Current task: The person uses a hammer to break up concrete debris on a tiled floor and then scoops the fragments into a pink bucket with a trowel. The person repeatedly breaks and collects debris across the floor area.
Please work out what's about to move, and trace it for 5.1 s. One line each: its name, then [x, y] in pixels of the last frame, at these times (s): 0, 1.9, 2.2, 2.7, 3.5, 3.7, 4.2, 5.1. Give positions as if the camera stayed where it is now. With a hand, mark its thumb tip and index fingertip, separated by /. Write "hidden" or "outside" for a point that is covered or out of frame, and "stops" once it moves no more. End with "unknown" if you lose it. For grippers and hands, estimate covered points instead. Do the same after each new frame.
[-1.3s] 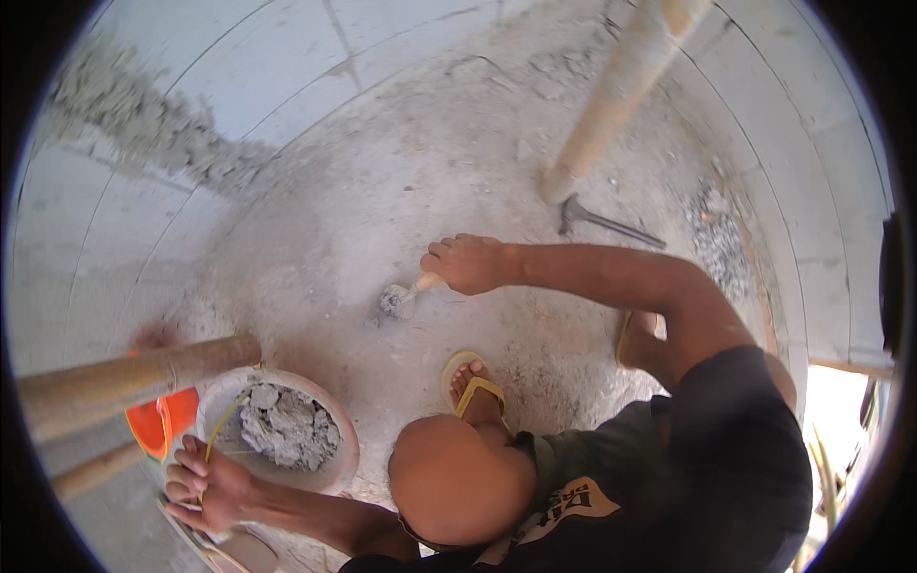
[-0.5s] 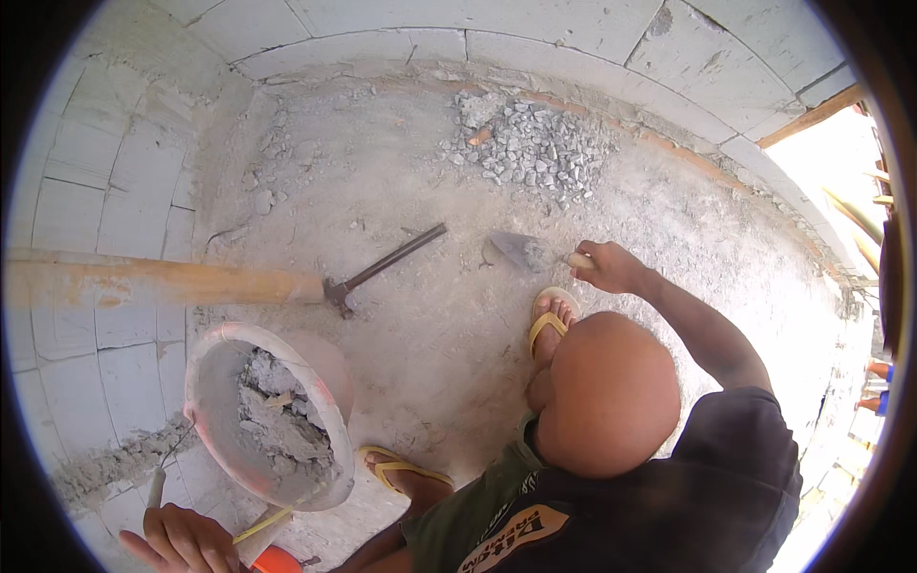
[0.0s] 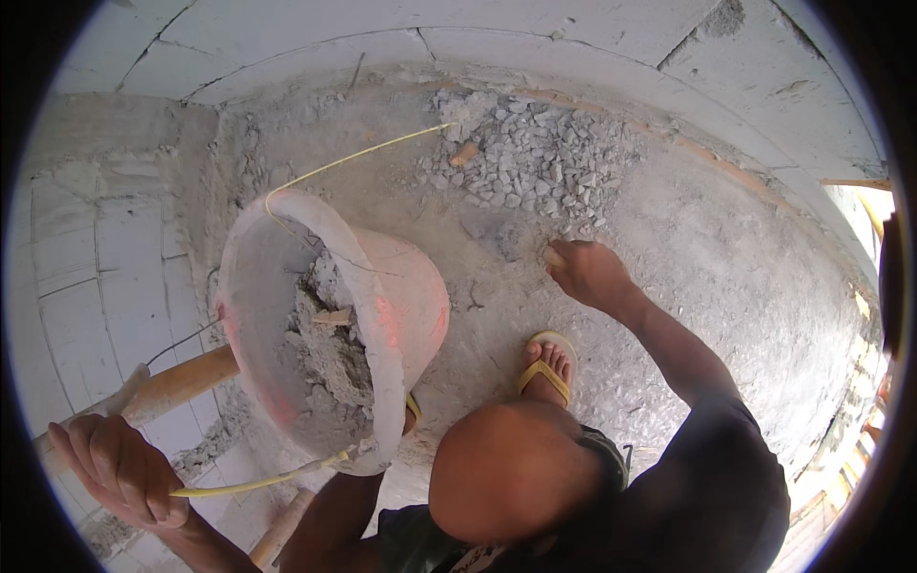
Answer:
pink bucket with yellow handle: [332, 329] [352, 182] [344, 183] [298, 203] [314, 193] [318, 194] [338, 186] [340, 184]
trowel with wooden handle: [524, 246] [561, 189] [455, 168] [559, 123] [604, 209] [593, 171] [606, 192] [356, 183]
pile of grey concrete fragments: [533, 158] [504, 154] [446, 160] [490, 159] [528, 147] [530, 142] [532, 145] [345, 178]
left hand: [52, 421]/[97, 466] [351, 76]/[359, 67] [342, 72]/[346, 63] [224, 144]/[239, 136] [298, 191]/[302, 159] [266, 129]/[259, 116] [265, 110]/[281, 118] [262, 110]/[264, 117]
right hand: [552, 271]/[559, 259] [582, 227]/[597, 198] [487, 213]/[499, 164] [596, 188]/[613, 160] [606, 223]/[619, 218] [601, 189]/[616, 188] [611, 207]/[626, 205] [372, 194]/[400, 189]

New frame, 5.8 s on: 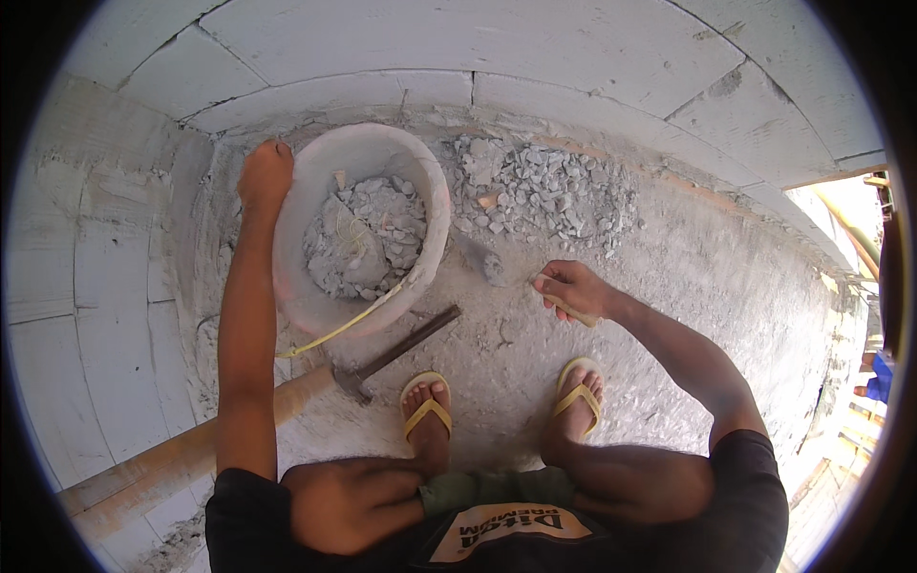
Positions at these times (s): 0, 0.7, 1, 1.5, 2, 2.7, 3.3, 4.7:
pink bucket with yellow handle: [361, 232] [333, 227] [332, 229] [334, 230] [354, 221] [361, 221] [362, 221] [372, 217]
trowel with wooden handle: [516, 276] [468, 256] [452, 209] [502, 219] [506, 240] [532, 201] [536, 205] [469, 181]
left hand: [281, 143]/[275, 149] [260, 142]/[256, 156] [253, 149]/[251, 163] [250, 159]/[249, 171] [271, 137]/[269, 149] [273, 138]/[270, 150] [274, 138]/[272, 151] [277, 134]/[277, 147]
right hand: [538, 277]/[542, 285] [484, 248]/[481, 264] [463, 210]/[460, 225] [512, 214]/[504, 226] [520, 257]/[528, 255] [540, 212]/[549, 212] [543, 218]/[550, 218] [511, 171]/[488, 197]

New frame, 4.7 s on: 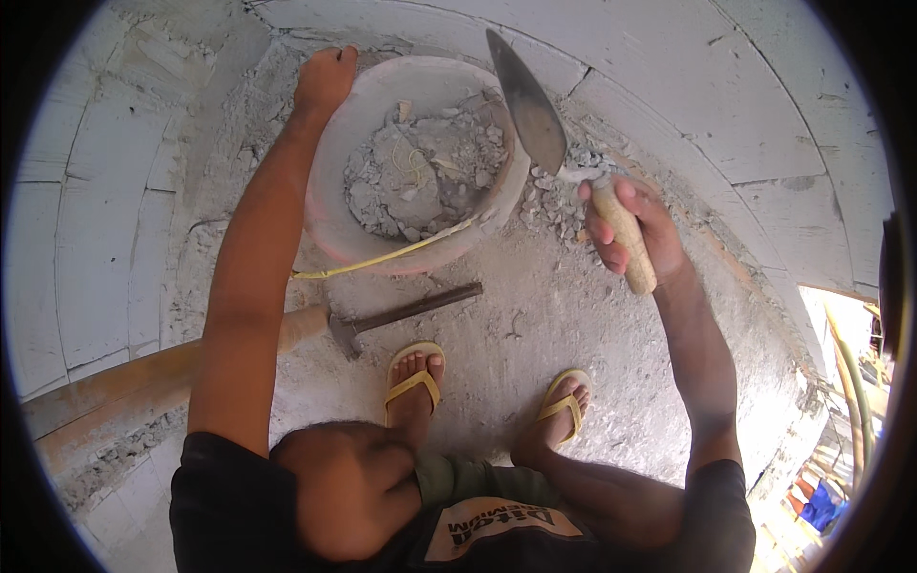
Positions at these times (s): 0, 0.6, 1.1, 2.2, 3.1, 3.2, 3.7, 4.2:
pink bucket with yellow handle: [417, 166] [375, 148] [370, 145] [374, 146] [400, 160] [404, 159] [410, 160] [401, 159]
trowel with wooden handle: [569, 169] [450, 302] [536, 284] [537, 253] [581, 225] [580, 227] [625, 194] [522, 195]
pile of grey concrete fragments: [570, 198] [570, 198] [570, 198] [570, 198] [604, 190] [604, 191] [600, 187] [622, 186]
left hand: [350, 46]/[342, 61] [317, 46]/[312, 64] [304, 54]/[301, 75] [308, 49]/[306, 72] [338, 48]/[332, 72] stops
right hand: [616, 178]/[578, 192] [474, 291]/[472, 312] [544, 273]/[536, 291] [557, 263]/[555, 274] [598, 241]/[606, 245] [601, 245]/[608, 248] [644, 222]/[651, 209] [566, 189]/[540, 214]

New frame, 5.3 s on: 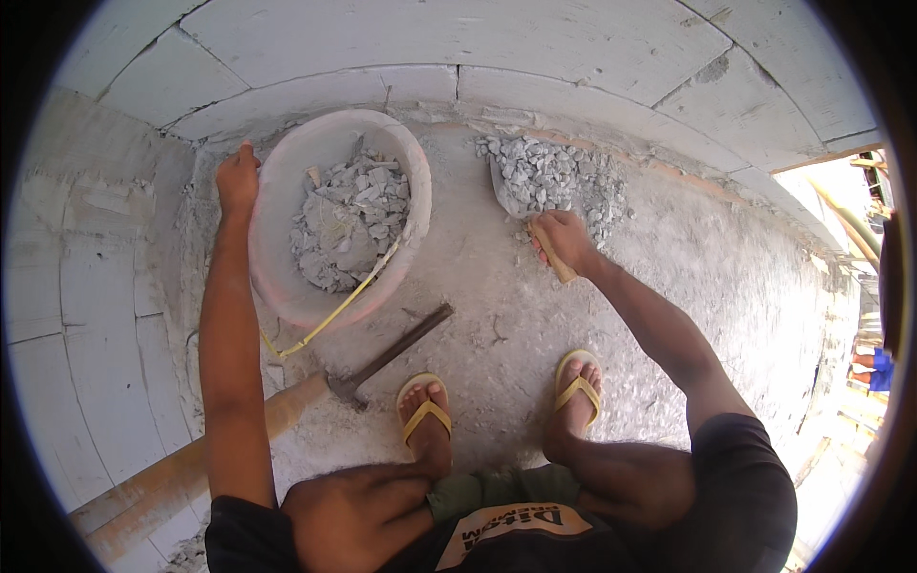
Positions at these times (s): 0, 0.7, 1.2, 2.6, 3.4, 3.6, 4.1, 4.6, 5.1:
trowel with wooden handle: [521, 216] [526, 213] [525, 184] [435, 177] [502, 194] [533, 207] [540, 267] [569, 216] [558, 203]
pile of grey concrete fragments: [556, 179] [549, 173] [537, 163] [453, 163] [561, 181] [564, 179] [561, 188] [561, 178] [558, 173]
right hand: [532, 218]/[528, 234] [545, 223]/[549, 225] [546, 192]/[553, 188] [477, 164]/[458, 200] [512, 193]/[502, 208] [550, 204]/[540, 218] [569, 276]/[568, 274] [583, 227]/[588, 225] [573, 217]/[579, 213]

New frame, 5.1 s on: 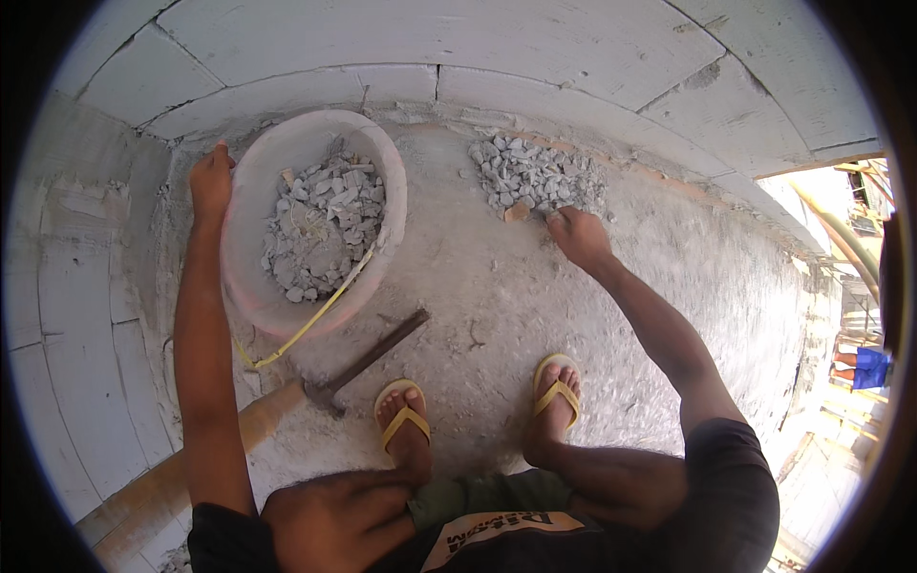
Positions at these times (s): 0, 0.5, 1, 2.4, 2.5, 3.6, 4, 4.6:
trowel with wooden handle: [537, 205] [545, 200] [432, 155] [504, 282] [490, 287] [520, 193] [543, 191] [379, 245]
pile of grey concrete fragments: [537, 175] [532, 179] [529, 189] [529, 189] [529, 189] [524, 170] [523, 175] [459, 179]
left hand: [223, 141]/[228, 164] [225, 140]/[230, 162] [227, 139]/[232, 157] [442, 188]/[447, 160] [442, 190]/[449, 164] [248, 146]/[239, 134] [266, 127]/[264, 134] [272, 139]/[266, 129]
right hand: [553, 219]/[558, 216] [563, 212]/[567, 209] [475, 163]/[482, 165] [522, 272]/[525, 287] [506, 280]/[510, 295] [536, 201]/[541, 196] [564, 202]/[570, 190] [410, 221]/[408, 243]

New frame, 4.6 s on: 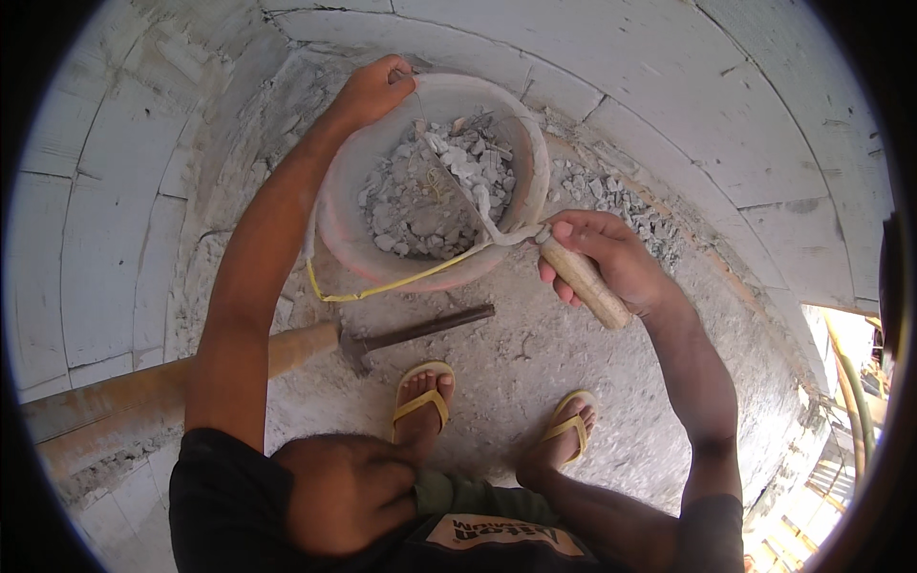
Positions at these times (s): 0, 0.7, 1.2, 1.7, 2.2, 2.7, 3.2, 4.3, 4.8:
trowel with wooden handle: [516, 232] [541, 224] [604, 268] [609, 265] [617, 241] [640, 245] [563, 208] [590, 263] [601, 265]
pile of grey concrete fragments: [613, 208] [623, 229] [641, 239] [637, 232] [628, 220] [630, 224] [600, 205] [625, 230] [632, 234]
left hand: [412, 84]/[406, 73] [392, 71]/[386, 71] [397, 73]/[385, 78] [410, 89]/[395, 80] [392, 104]/[412, 63] [391, 115]/[417, 61] [399, 110]/[410, 65] [395, 92]/[394, 68] [386, 80]/[386, 64]
right hand: [558, 224]/[540, 242] [552, 225]/[537, 233] [617, 269]/[603, 277] [628, 284]/[629, 283] [630, 255]/[636, 258] [656, 263]/[661, 262] [600, 234]/[600, 227] [601, 265]/[590, 277] [611, 266]/[598, 278]

